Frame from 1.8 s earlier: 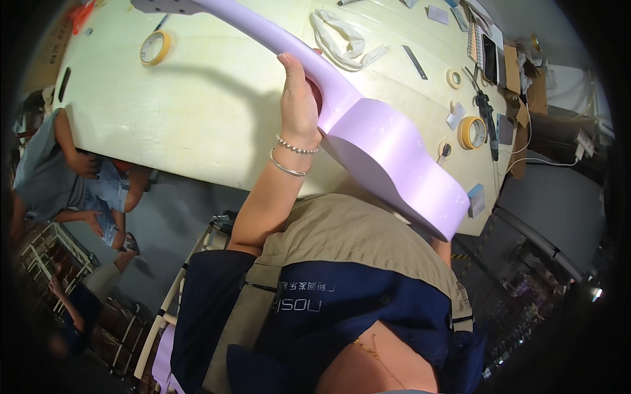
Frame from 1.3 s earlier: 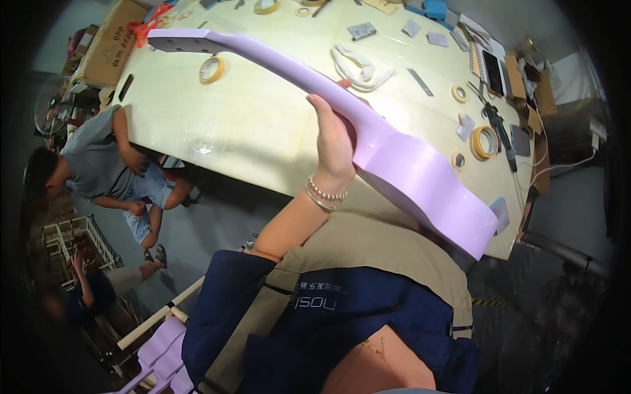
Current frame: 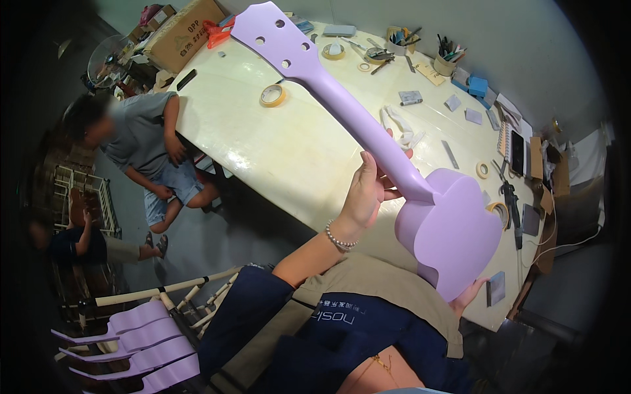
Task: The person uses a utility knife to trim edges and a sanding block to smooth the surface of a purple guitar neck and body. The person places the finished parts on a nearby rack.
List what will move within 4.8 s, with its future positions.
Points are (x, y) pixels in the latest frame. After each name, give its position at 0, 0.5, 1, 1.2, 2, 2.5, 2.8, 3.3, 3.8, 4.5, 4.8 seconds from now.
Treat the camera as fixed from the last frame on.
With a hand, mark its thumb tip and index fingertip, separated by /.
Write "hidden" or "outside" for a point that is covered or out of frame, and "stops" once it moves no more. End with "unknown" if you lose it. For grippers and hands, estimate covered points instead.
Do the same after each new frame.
purple ukulele: (419, 192) (327, 114) (327, 177) (338, 176) (360, 185) (364, 188) (369, 190) stops
utility knife blade with taped grip: (469, 235) (469, 235) (468, 239) (465, 253) (434, 242) (427, 242) stops
left hand: (360, 147)/(386, 134) (342, 41)/(331, 33) (342, 193)/(354, 185) (353, 201)/(374, 179) (424, 243)/(434, 221) stops
right hand: (486, 274)/(472, 251) (441, 241)/(435, 236) (463, 240)/(470, 242) (461, 257)/(464, 249) (439, 252)/(437, 239) (432, 252)/(430, 241) (428, 250)/(428, 240) stops

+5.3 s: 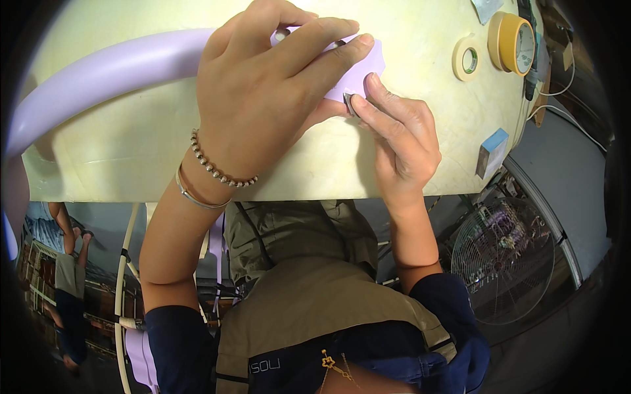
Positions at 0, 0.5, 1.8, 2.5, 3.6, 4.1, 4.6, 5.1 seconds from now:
utility knife blade with taped grip: (351, 104) (353, 102) (352, 102) (351, 102) (372, 101) (353, 106) stops

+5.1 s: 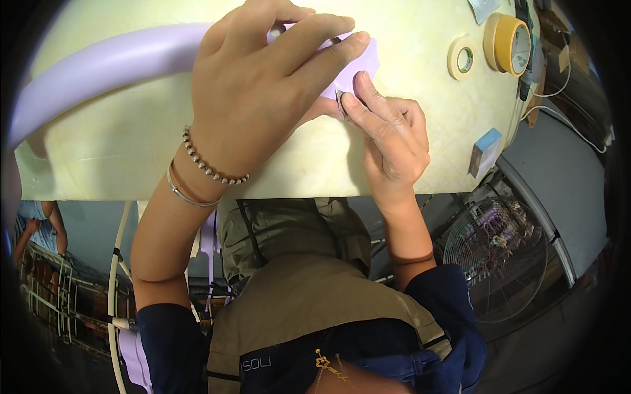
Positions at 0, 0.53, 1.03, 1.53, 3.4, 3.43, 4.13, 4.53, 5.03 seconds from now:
purple ukulele: (104, 67) (62, 81) (50, 92) hidden hidden hidden hidden hidden hidden
utility knife blade with taped grip: (342, 103) (427, 76) stops
left hand: (347, 106)/(370, 36) (352, 131)/outside (121, 97)/(121, 12) unknown
right hand: (354, 114)/(347, 97) (440, 97)/(440, 71) (499, 139)/(419, 71) (401, 9)/outside (329, 9)/(224, 61) (327, 9)/(223, 60) (328, 6)/(235, 47) (330, 10)/(239, 49) (325, 7)/(236, 49)

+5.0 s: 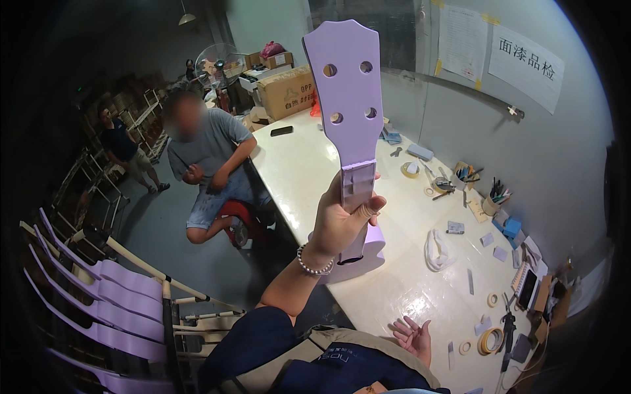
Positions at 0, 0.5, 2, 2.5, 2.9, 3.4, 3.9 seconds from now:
purple ukulele: (355, 217) (362, 212) (374, 277) (374, 277) (374, 277) (374, 277) (380, 305)
utility knife blade with taped grip: (451, 355) (451, 355) (445, 368) (425, 330) (410, 331) (410, 346) (413, 341)
small white-tipped stick: (482, 319) (482, 319) (479, 311) (424, 316) (409, 320) (407, 313) (404, 301)
left hand: (381, 201)/(371, 174) (392, 201)/(387, 182) (479, 314)/(476, 310) (421, 320)/(430, 315) (406, 324)/(417, 321) (403, 316)/(412, 313) (402, 301)/(401, 300)
right hand: (431, 319)/(405, 318) (431, 324)/(407, 320) (449, 367)/(449, 365) (430, 328)/(429, 330) (413, 330)/(415, 334) (412, 345)/(412, 344) (410, 345)/(419, 340)

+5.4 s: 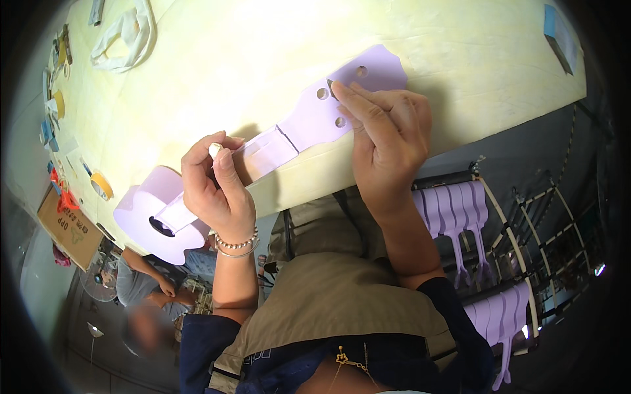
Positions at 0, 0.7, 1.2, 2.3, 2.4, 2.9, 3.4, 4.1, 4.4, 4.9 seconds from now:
purple ukulele: (242, 164) (243, 164) (244, 163) (246, 163) (246, 162) (246, 163) (236, 170) (231, 173) (235, 173) (238, 173)
utility knife blade with taped grip: (334, 91) (335, 93) (331, 90) (328, 92) (327, 91) (332, 92) (345, 96) (321, 107) (307, 110) (304, 113)
small white-tipped stick: (215, 151) (216, 151) (217, 151) (217, 151) (218, 151) (218, 152) (206, 159) (192, 183) (196, 180) (198, 180)
left hand: (219, 149)/(218, 136) (219, 150)/(218, 136) (220, 150)/(221, 137) (222, 147)/(218, 134) (222, 147)/(219, 134) (222, 148)/(220, 135) (211, 157)/(209, 142) (203, 177)/(186, 168) (207, 176)/(189, 165) (209, 176)/(191, 165)
right hand: (354, 107)/(342, 87) (355, 108)/(345, 87) (360, 109)/(342, 89) (358, 110)/(338, 88) (358, 110)/(337, 88) (361, 111)/(340, 88) (365, 113)/(354, 95) (334, 124)/(324, 104) (323, 127)/(310, 110) (334, 133)/(318, 113)

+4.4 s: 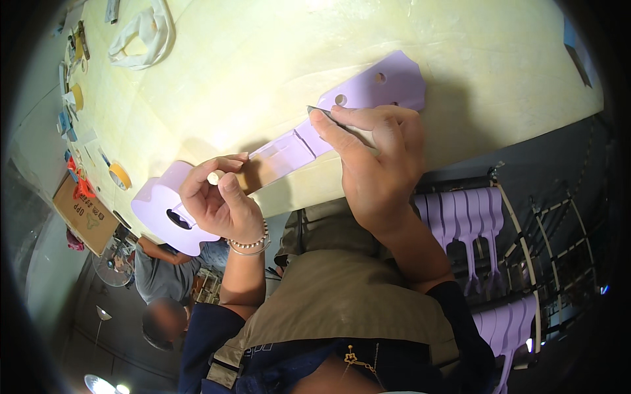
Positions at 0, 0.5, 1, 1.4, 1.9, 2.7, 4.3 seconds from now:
utility knife blade with taped grip: (325, 114) (322, 117) (330, 115) (338, 121) (352, 151) (348, 149) (343, 146)
right hand: (342, 131)/(328, 115) (352, 137)/(336, 118) (361, 134)/(344, 116) (365, 139)/(350, 126) (371, 167)/(357, 150) (368, 161)/(356, 150) (365, 160)/(351, 151)

